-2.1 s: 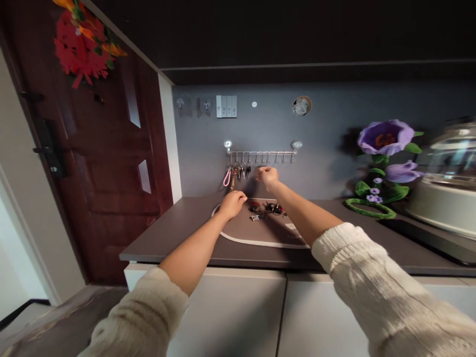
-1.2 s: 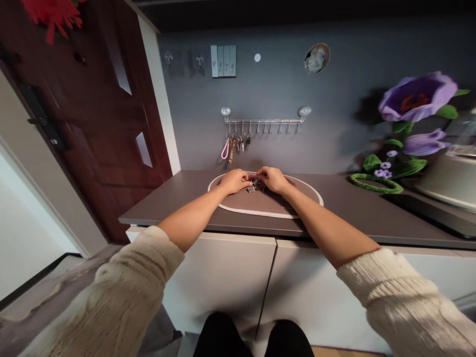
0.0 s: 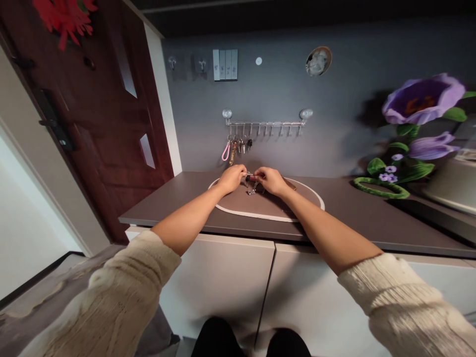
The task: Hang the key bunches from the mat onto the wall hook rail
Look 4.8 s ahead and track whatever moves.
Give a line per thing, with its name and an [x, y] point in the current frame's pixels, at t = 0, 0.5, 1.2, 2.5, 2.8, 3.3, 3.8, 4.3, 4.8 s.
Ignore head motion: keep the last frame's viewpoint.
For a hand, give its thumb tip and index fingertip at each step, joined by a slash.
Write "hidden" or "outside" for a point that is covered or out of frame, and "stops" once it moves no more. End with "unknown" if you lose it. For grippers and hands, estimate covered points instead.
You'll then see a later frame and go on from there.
black-headed key bunch: [249, 179] [249, 176] [253, 175] hidden [259, 143] stops
left hand: [244, 173]/[246, 175] [246, 170]/[248, 173] [248, 170]/[250, 173] [249, 176]/[251, 179] [249, 175]/[251, 179] [249, 175]/[251, 179] [249, 175]/[250, 179] [249, 176]/[250, 179] [252, 181]/[252, 184]

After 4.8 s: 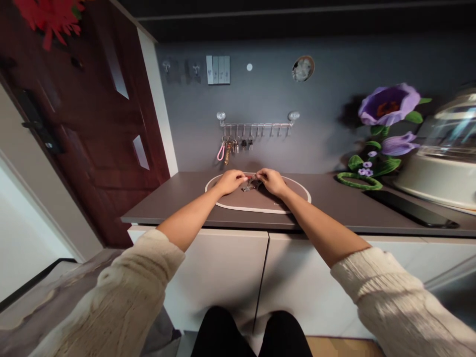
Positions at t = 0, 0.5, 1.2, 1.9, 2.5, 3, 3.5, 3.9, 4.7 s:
small silver key bunch: [246, 188] [248, 187] [245, 180] [246, 179] [248, 178] [250, 177] [255, 167] [261, 145] [259, 141]
right hand: [258, 176]/[255, 178] [255, 180]/[253, 181] [252, 179]/[250, 180] [248, 177]/[248, 178] [249, 174]/[249, 175] [253, 171]/[253, 172] [256, 163]/[257, 166] [263, 138]/[264, 142] [264, 135]/[262, 134]

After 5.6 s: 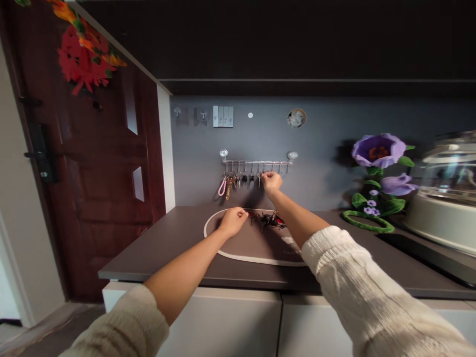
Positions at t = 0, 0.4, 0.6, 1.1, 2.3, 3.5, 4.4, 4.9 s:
key bunch with red loop: [277, 221] [277, 221] [277, 221] hidden [282, 219] [279, 219] [280, 214] [282, 206]
dark metal key bunch: [266, 220] [266, 220] [266, 220] [266, 220] [271, 221] [256, 213] [257, 218] [258, 219]
left hand: [247, 214]/[247, 218] [245, 215]/[246, 219] [245, 217]/[245, 220] [253, 219]/[252, 219] [265, 222]/[265, 225] [249, 201]/[253, 202] [250, 200]/[253, 199] [256, 201]/[256, 199]
right hand: [263, 175]/[262, 175] [264, 178]/[263, 178] [263, 182]/[262, 183] [269, 204]/[266, 207] [281, 215]/[275, 214] [277, 215]/[275, 215] [282, 196]/[283, 197] [282, 184]/[285, 187]

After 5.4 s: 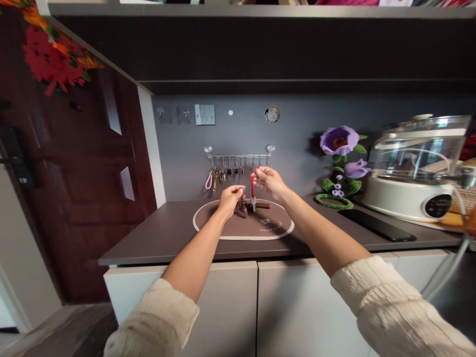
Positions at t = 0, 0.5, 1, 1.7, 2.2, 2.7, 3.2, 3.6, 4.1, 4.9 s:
key bunch with red loop: [253, 189] [247, 192] [248, 199] [250, 196] [254, 178] [249, 169] [249, 171] stops
right hand: [256, 170]/[257, 172] [250, 171]/[252, 172] [253, 185]/[254, 184] [248, 189]/[250, 191] [251, 170]/[253, 170] [249, 160]/[249, 160] [252, 162]/[250, 160] [253, 170]/[253, 165] [245, 187]/[245, 188] [244, 193]/[246, 194]

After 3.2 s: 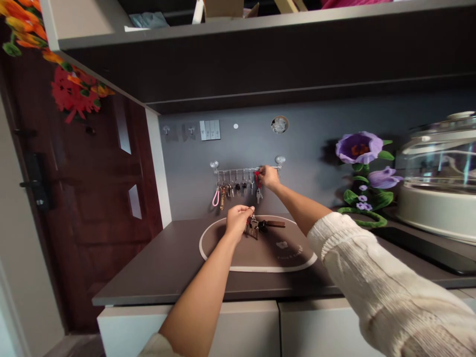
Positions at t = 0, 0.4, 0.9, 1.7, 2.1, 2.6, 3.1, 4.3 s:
dark metal key bunch: [252, 225] [252, 224] [250, 219] [253, 222] [256, 221] [259, 219] [262, 216] [268, 185]
left hand: [255, 207]/[252, 212] [253, 205]/[249, 208] [249, 204]/[246, 204] [251, 206]/[248, 205] [251, 209]/[251, 206] [252, 212]/[253, 206] [252, 214]/[254, 217] [250, 216]/[252, 221]
right hand: [261, 176]/[258, 173] [263, 184]/[262, 178] [255, 204]/[256, 205] [255, 213]/[257, 213] [257, 209]/[259, 210] [261, 205]/[262, 207] [265, 202]/[266, 205] [269, 177]/[269, 176]

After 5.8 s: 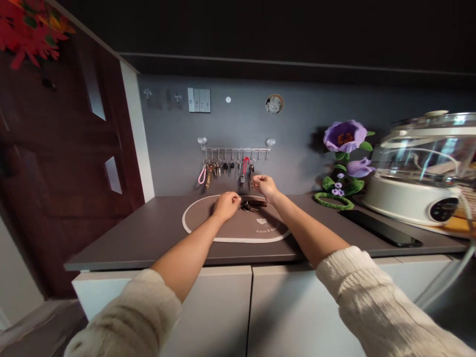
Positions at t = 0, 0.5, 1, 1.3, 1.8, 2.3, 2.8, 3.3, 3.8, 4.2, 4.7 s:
key bunch with brown strap: [251, 205] [251, 205] [249, 206] [248, 205] [246, 203] [247, 193] [247, 199] [245, 200] [244, 198] [249, 194] [262, 180]
left hand: [239, 199]/[240, 201] [240, 202]/[242, 202] [242, 204]/[246, 204] [245, 203]/[245, 206] [245, 201]/[242, 204] [238, 193]/[240, 189] [242, 192]/[243, 192] [241, 191]/[241, 195] [239, 188]/[239, 192] [239, 189]/[240, 193] [239, 193]/[240, 197]
right hand: [253, 179]/[253, 180] [251, 201]/[248, 199] [251, 201]/[246, 202] [251, 201]/[248, 202] [249, 196]/[249, 198] [250, 184]/[251, 186] [247, 187]/[246, 188] [246, 188]/[247, 189] [245, 190]/[246, 190] [251, 184]/[252, 185] [263, 164]/[264, 168]

